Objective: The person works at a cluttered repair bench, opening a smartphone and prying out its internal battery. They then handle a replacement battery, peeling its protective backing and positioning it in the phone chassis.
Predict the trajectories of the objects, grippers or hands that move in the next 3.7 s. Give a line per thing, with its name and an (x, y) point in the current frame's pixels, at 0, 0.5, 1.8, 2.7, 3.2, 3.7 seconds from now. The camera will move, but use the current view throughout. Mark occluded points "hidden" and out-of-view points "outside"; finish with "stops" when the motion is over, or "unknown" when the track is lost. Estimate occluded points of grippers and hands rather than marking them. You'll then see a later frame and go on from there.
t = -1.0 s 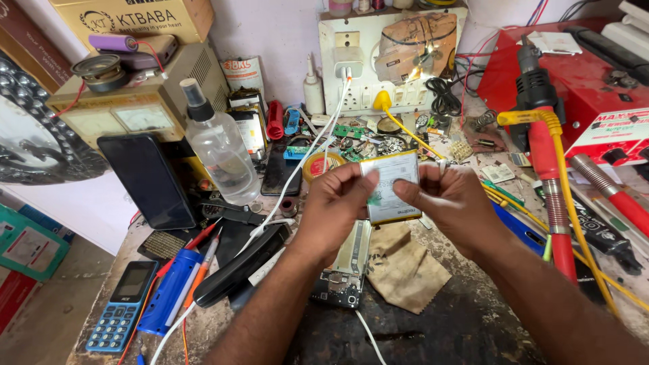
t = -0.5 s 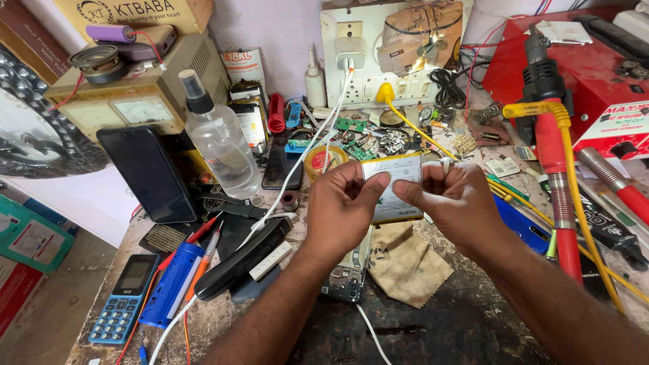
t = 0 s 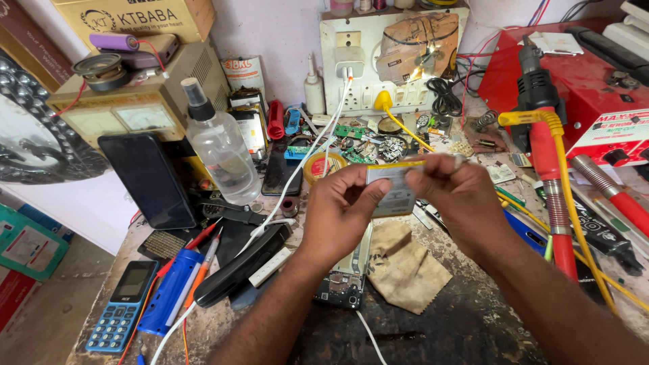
silver phone battery with yellow edges: (393, 189) (393, 200) (396, 181) (388, 204) (397, 187) (393, 192)

